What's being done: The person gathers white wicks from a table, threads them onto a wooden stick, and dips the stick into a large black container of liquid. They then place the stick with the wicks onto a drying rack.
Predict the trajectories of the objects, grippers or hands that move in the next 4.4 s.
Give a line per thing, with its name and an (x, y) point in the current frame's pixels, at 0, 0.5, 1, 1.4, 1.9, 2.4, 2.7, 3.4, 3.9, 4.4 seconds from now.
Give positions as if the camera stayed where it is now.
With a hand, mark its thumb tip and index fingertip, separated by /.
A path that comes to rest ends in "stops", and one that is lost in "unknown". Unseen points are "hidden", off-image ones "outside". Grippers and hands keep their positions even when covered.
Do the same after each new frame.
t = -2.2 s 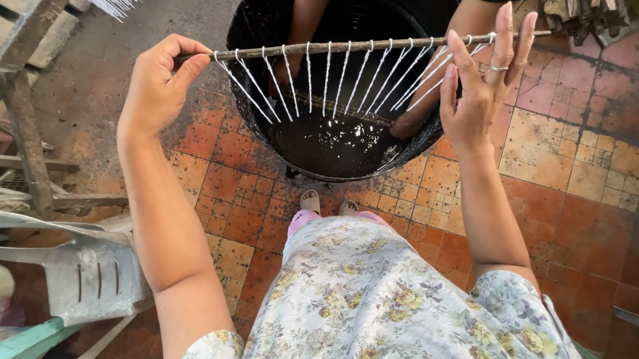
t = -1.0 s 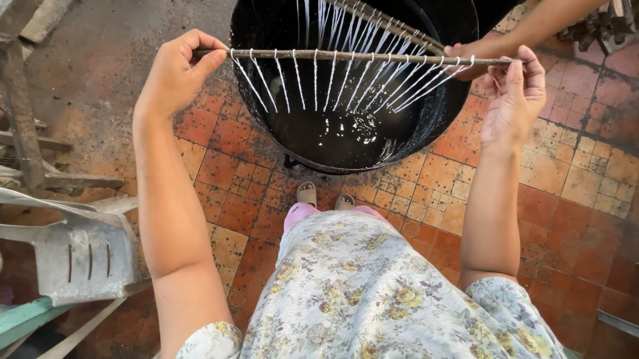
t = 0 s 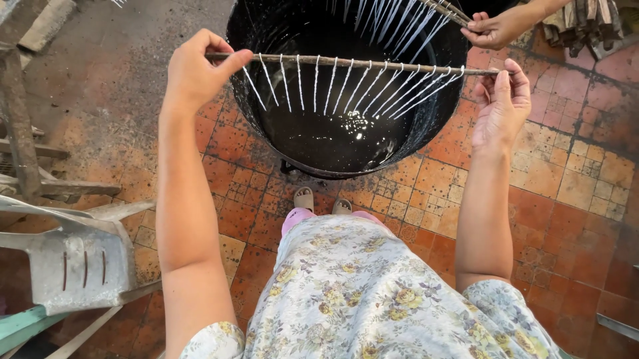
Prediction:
wooden stick with white wicks: (357, 63) (360, 61) (363, 55) (365, 48) (371, 46) (372, 45) (371, 44) (366, 37) (369, 39) (376, 41)
left hand: (247, 55)/(229, 58) (228, 51)/(227, 55) (229, 45)/(233, 48) (230, 40)/(235, 44) (237, 34)/(243, 38) (238, 34)/(245, 36) (238, 34)/(244, 35) (235, 25)/(231, 18) (238, 28)/(233, 22) (241, 31)/(238, 28)
right hand: (502, 72)/(507, 64) (506, 66)/(512, 59) (510, 61)/(515, 55) (515, 54)/(521, 48) (521, 53)/(532, 55) (524, 53)/(534, 57) (525, 52)/(535, 55) (525, 48)/(529, 44) (520, 49)/(534, 41) (489, 40)/(548, 38)

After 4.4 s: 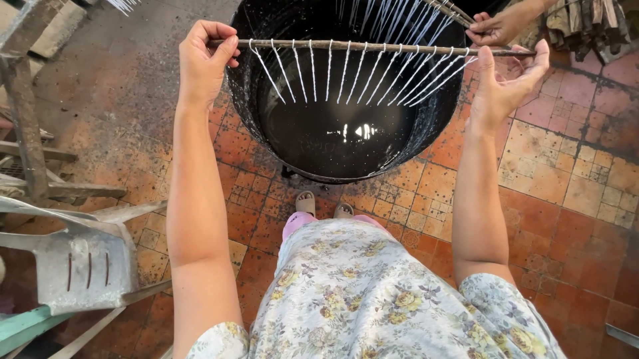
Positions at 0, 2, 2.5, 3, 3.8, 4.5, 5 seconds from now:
wooden stick with white wicks: (369, 47) outside outside outside outside outside outside
left hand: (236, 38)/(233, 35) outside unknown

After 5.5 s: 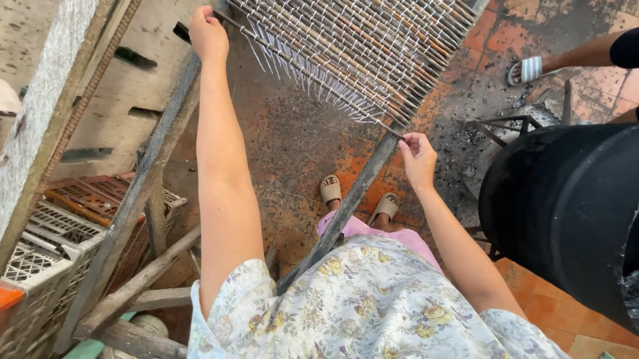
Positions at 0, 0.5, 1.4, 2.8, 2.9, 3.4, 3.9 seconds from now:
left hand: (207, 20)/(209, 11) (221, 83)/(211, 73) (488, 195)/(493, 185) outside outside outside outside
right hand: (402, 141)/(403, 139) (423, 161)/(428, 156) (606, 339)/(616, 341) outside outside outside outside

